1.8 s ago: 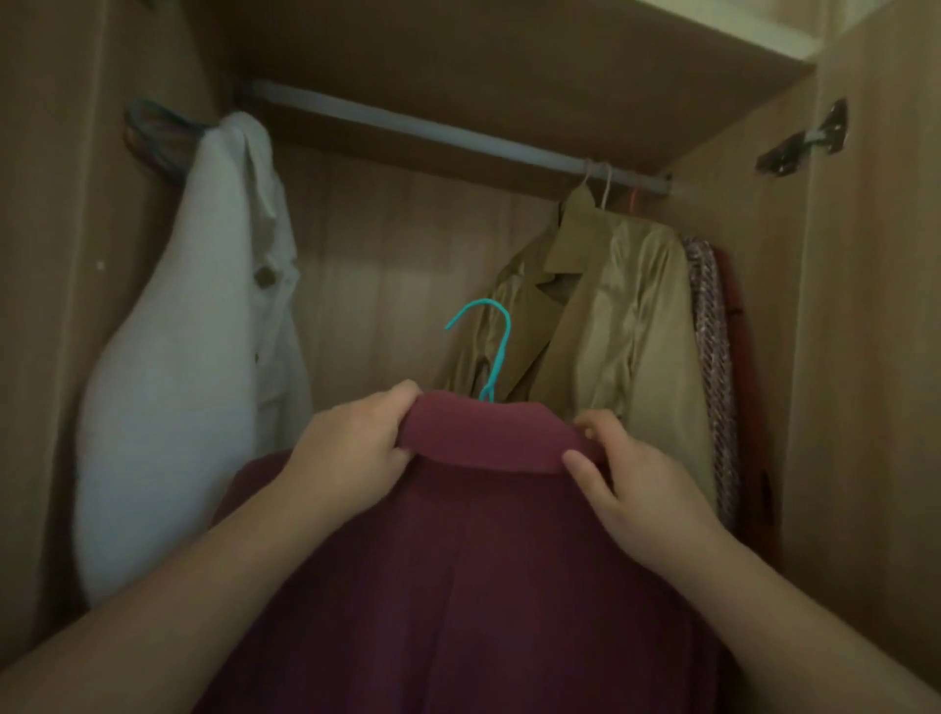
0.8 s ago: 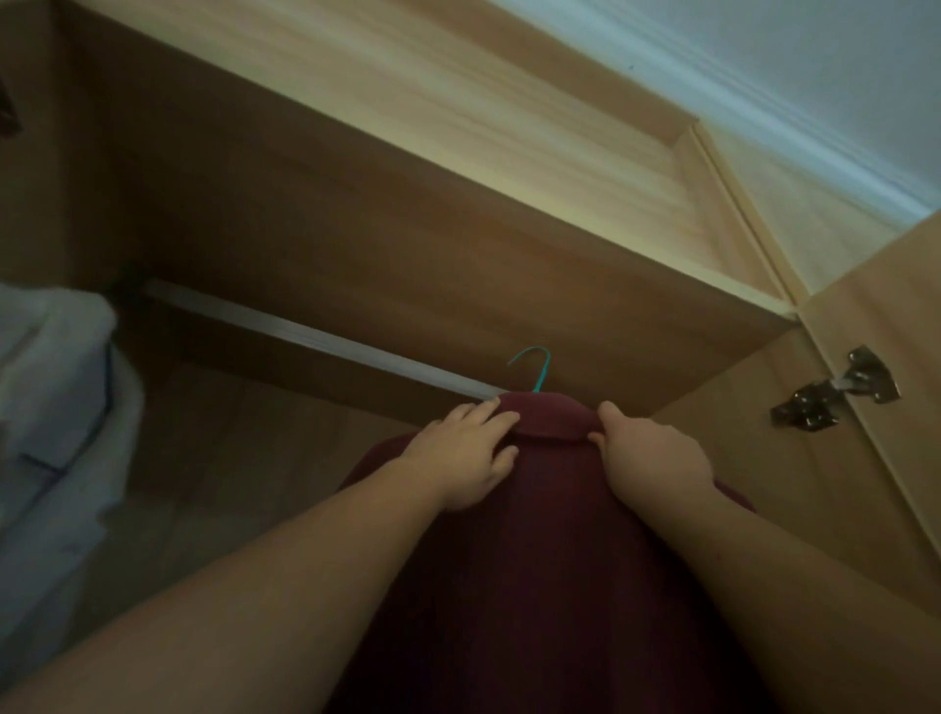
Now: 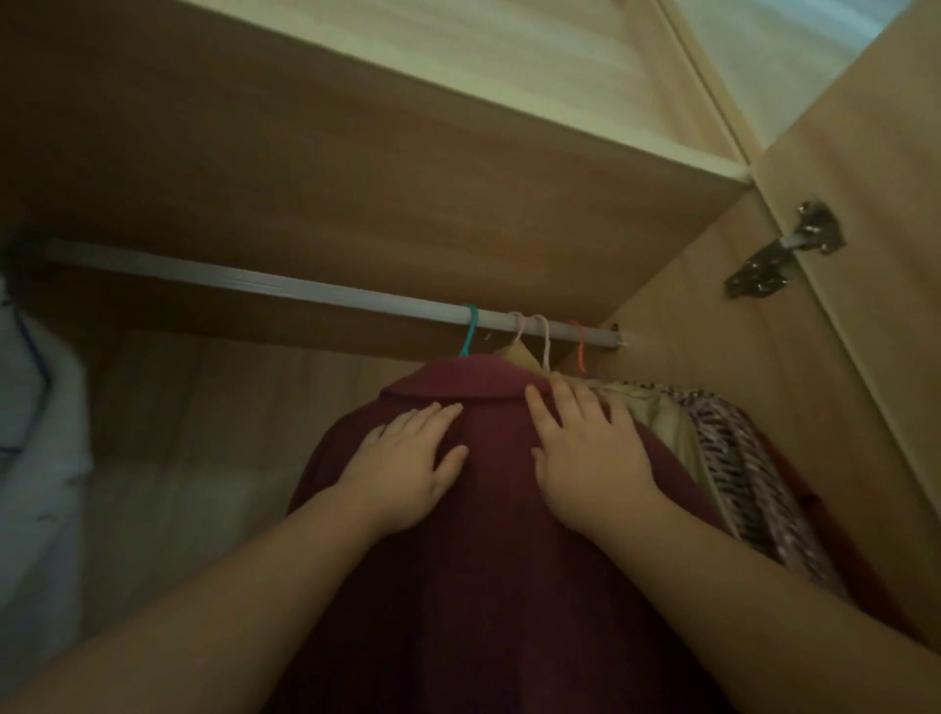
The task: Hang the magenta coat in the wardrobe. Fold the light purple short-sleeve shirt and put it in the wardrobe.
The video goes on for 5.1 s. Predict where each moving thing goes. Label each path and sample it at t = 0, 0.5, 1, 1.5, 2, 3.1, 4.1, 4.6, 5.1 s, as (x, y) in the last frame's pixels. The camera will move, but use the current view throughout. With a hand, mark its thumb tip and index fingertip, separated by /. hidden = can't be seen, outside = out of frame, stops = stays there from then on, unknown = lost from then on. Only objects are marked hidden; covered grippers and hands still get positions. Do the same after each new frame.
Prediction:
magenta coat on teal hanger: (493, 552) outside outside hidden hidden hidden hidden hidden hidden
left hand: (463, 445)/(458, 399) outside unknown
right hand: (531, 443)/(533, 381) outside unknown

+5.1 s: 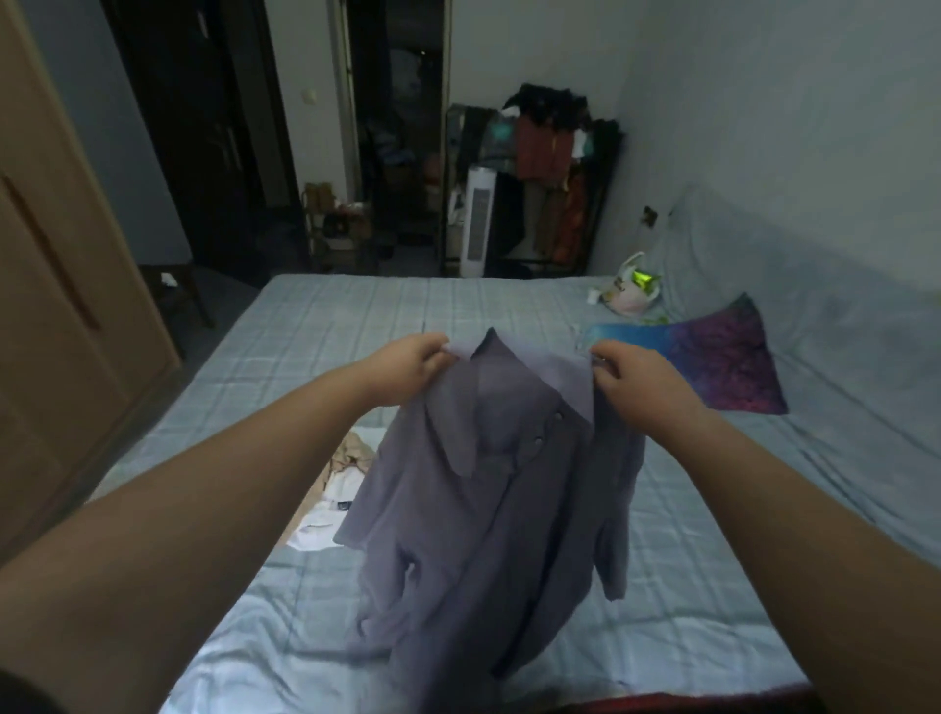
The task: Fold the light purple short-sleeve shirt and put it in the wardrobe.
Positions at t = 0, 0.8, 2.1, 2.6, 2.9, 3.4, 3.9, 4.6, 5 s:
light purple short-sleeve shirt: (493, 515) (720, 404) (691, 472) (724, 499) (788, 441) (702, 454) (613, 495) (600, 494) (602, 528)
left hand: (450, 356)/(441, 369) (580, 321)/(601, 287) (569, 310)/(558, 321) (563, 322)/(574, 324) (613, 288)/(621, 290) (585, 344)/(583, 351) (534, 398)/(530, 404) (541, 413)/(536, 403) (563, 447)/(555, 431)
right hand: (594, 367)/(597, 378) (775, 240)/(817, 245) (835, 328)/(829, 336) (867, 351)/(882, 352) (940, 311)/outside (740, 333)/(745, 340) (635, 394)/(639, 397) (614, 403)/(609, 396) (594, 439)/(589, 425)

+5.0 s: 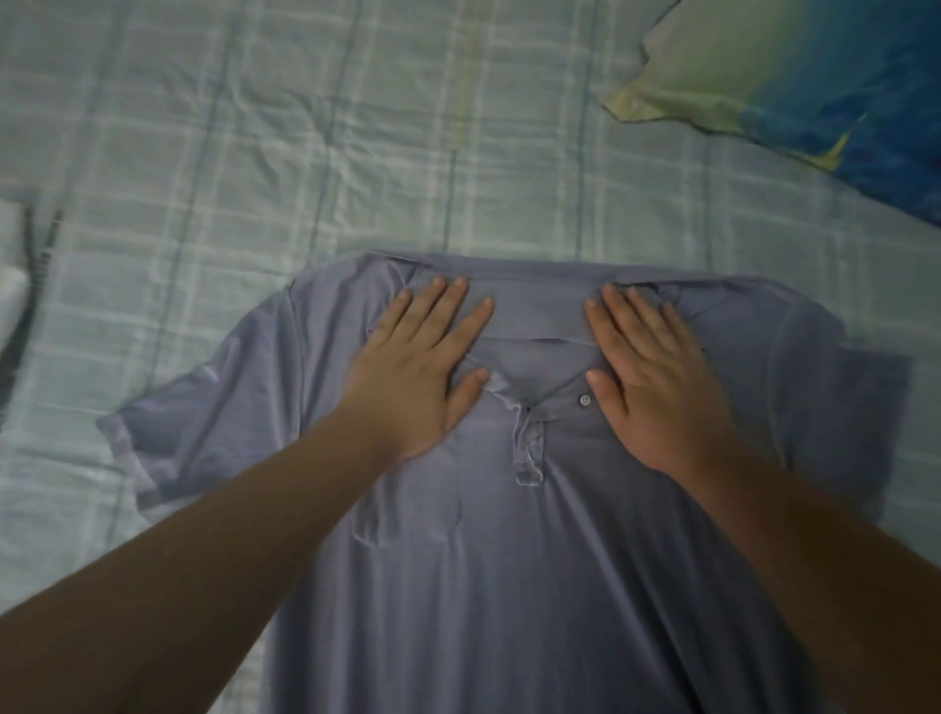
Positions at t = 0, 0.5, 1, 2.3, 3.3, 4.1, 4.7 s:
light purple short-sleeve shirt: (522, 545) (522, 545) (522, 545) (542, 603) (562, 601) (486, 616) (483, 624)
left hand: (478, 369)/(478, 302) (459, 469)/(454, 396) outside outside (115, 488)/(82, 453) (91, 424)/(95, 440) (149, 420)/(145, 405)
right hand: (594, 360)/(600, 301) (618, 468)/(625, 402) outside outside (264, 525)/(259, 435) (213, 468)/(231, 397) (272, 483)/(295, 401)

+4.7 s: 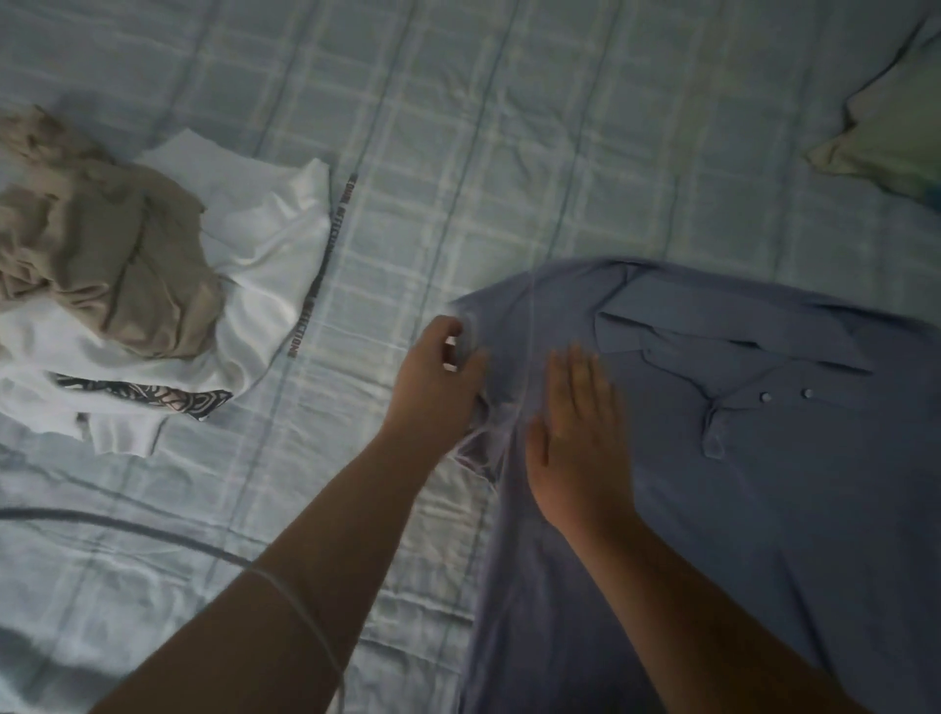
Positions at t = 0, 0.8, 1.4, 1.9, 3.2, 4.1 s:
light purple short-sleeve shirt: (720, 537) (738, 536) (738, 536) (757, 510) (734, 520) (715, 551)
left hand: (480, 353)/(472, 341) (602, 494)/(591, 438) (920, 474)/(937, 419) (939, 429)/outside outside (759, 466)/(752, 412)
right hand: (542, 416)/(562, 358) (625, 429)/(630, 383) outside outside outside (846, 468)/(862, 422)

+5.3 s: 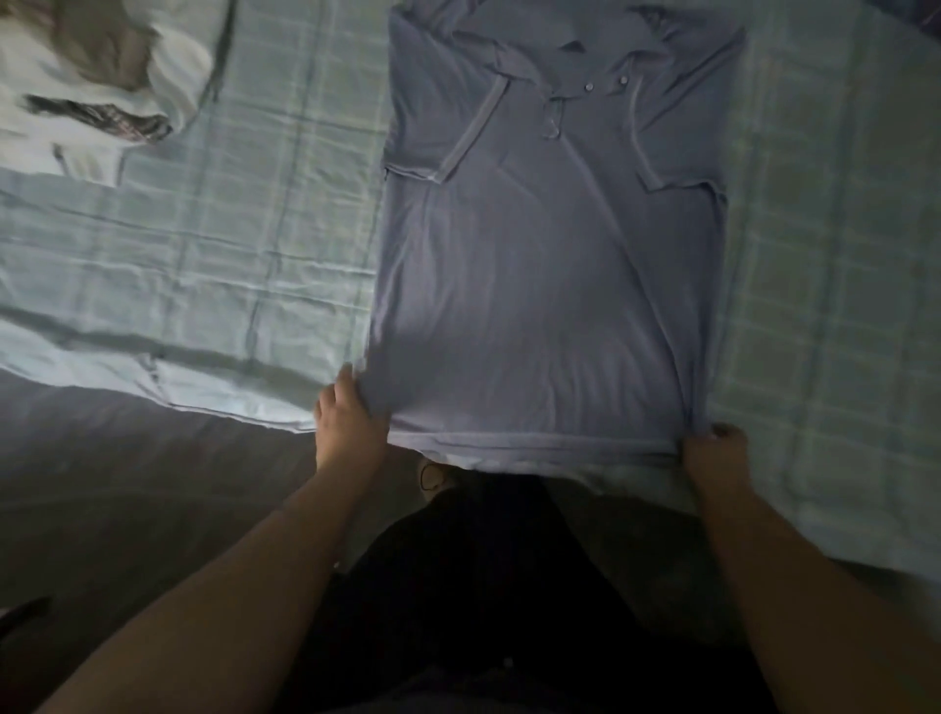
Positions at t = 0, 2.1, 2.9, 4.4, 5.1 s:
light purple short-sleeve shirt: (551, 243) (554, 160) (557, 136) (557, 120) (548, 96)
left hand: (382, 415)/(352, 376) (379, 47)/(390, 54) outside (429, 160)/(415, 128) (780, 35)/(726, 18)
right hand: (692, 437)/(702, 437) (746, 53)/(748, 64) (741, 8)/outside (687, 161)/(706, 138) (706, 162)/(729, 178)

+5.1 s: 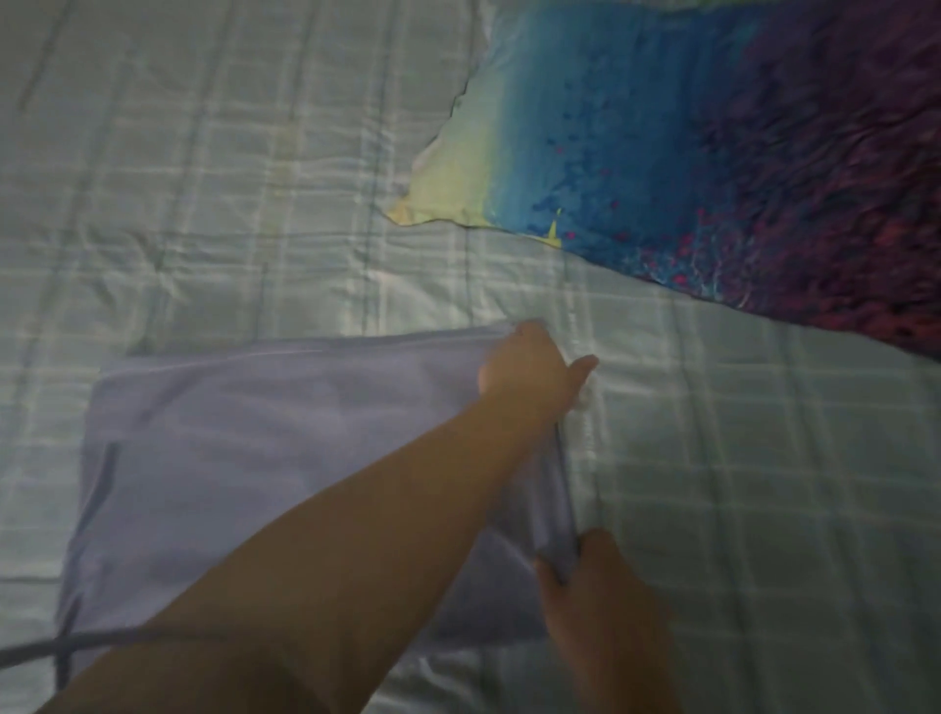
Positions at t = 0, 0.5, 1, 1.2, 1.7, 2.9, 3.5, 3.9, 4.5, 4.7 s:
light purple short-sleeve shirt: (316, 478) (314, 480) (161, 499) (153, 509) (114, 522) (145, 617) outside (118, 679) (90, 663) (90, 663)
left hand: (584, 357)/(524, 331) (505, 353)/(503, 330) (195, 317)/(194, 296) (87, 370)/(83, 352) (57, 436)/(37, 407) outside outside outside (146, 607)/(141, 540) (162, 628)/(146, 562)
right hand: (535, 540)/(574, 545) (518, 566)/(550, 567) (112, 649)/(143, 601) (32, 671)/(36, 632) (14, 641)/(58, 625) outside/(280, 681) outside (306, 553)/(285, 561) (236, 575)/(248, 512) (279, 588)/(293, 522)

